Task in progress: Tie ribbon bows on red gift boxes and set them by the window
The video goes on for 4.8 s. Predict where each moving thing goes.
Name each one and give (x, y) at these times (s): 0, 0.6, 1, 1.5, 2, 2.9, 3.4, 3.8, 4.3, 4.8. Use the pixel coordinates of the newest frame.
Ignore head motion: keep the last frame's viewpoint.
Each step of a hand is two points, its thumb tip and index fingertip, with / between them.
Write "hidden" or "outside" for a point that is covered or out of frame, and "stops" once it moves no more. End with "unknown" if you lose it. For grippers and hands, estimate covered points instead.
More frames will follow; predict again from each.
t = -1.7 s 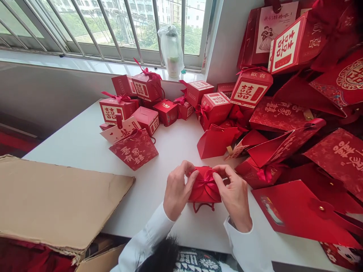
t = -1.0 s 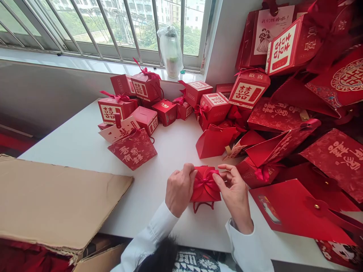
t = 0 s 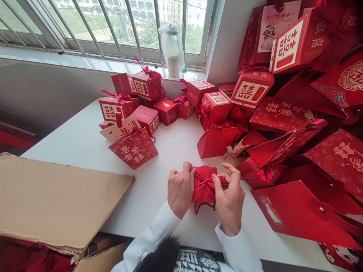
left hand: (192, 168)/(193, 173) (191, 169)/(191, 172) (202, 174)/(199, 166) (203, 181)/(206, 181) (204, 183)/(207, 182) (194, 165)/(197, 170) (195, 169)/(197, 166) (196, 172)/(200, 171) (194, 174)/(197, 175) (196, 169)/(198, 172)

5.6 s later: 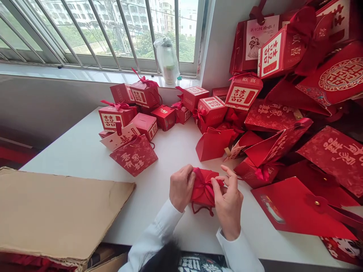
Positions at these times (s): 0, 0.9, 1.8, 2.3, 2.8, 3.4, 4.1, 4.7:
small red gift box with ribbon bow and cord handles: (204, 189) (205, 188) (204, 189) (204, 189) (204, 189) (204, 190) (207, 197) (204, 188)
left hand: (191, 171)/(191, 180) (193, 174)/(195, 176) (192, 170)/(194, 174) (193, 171)/(193, 174) (194, 172)/(193, 175) (189, 190)/(185, 180) (210, 216)/(220, 163) (191, 159)/(191, 168)
right hand: (215, 179)/(221, 167) (222, 181)/(227, 171) (228, 191)/(227, 185) (216, 172)/(222, 163) (220, 170)/(218, 167) (219, 182)/(216, 177) (219, 188)/(216, 182) (224, 189)/(220, 180)

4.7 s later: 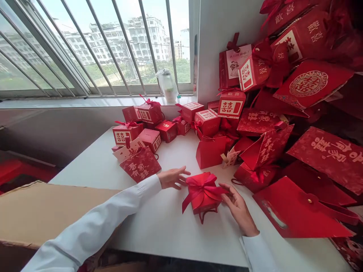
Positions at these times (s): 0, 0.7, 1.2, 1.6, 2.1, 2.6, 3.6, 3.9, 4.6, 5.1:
small red gift box with ribbon bow and cord handles: (204, 193) (200, 189) (202, 172) (207, 182) (211, 179) (219, 178) (221, 176) (218, 178) (216, 178) (220, 179)
left hand: (188, 165)/(190, 175) (193, 155)/(192, 154) (194, 150)/(194, 149) (193, 162)/(194, 163) (205, 160)/(204, 160) unknown
right hand: (222, 192)/(219, 185) (230, 186)/(229, 190) (233, 160)/(231, 157) (237, 165)/(232, 169) (238, 167)/(235, 169) (217, 162)/(218, 158) (224, 165)/(229, 161) (229, 173)/(229, 165) (236, 169)/(226, 168) (238, 172)/(228, 171)

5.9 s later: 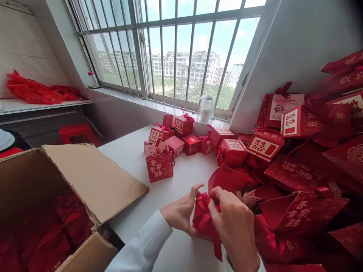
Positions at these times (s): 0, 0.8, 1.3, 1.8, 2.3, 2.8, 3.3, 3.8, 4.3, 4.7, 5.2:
small red gift box with ribbon bow and cord handles: (204, 216) (205, 208) (202, 207) (203, 209) (206, 211) (204, 216) (201, 214) (200, 216) (202, 213) (203, 211) (207, 213)
left hand: (198, 237)/(204, 184) (196, 226)/(207, 179) (199, 230)/(204, 179) (199, 233)/(206, 180) (194, 236)/(207, 182) (212, 198)/(216, 195) (208, 195)/(216, 196) (211, 195)/(213, 197) (218, 192)/(216, 191) (216, 190)/(216, 190) (226, 194)/(224, 196)
right hand: (216, 199)/(212, 200) (220, 196)/(215, 195) (215, 192)/(212, 191) (217, 193)/(213, 192) (219, 194)/(216, 195) (218, 197)/(214, 193) (213, 195)/(213, 184) (213, 199)/(209, 191) (215, 196)/(215, 181) (215, 195)/(216, 179) (228, 204)/(218, 178)

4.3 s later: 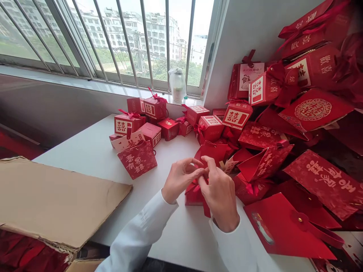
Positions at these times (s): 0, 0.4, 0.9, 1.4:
left hand: (207, 169)/(205, 169) (205, 168)/(204, 168) (215, 168)/(213, 171) (213, 173)/(210, 170)
right hand: (204, 174)/(202, 160) (204, 172)/(202, 158) (217, 176)/(204, 157) (220, 193)/(225, 167)

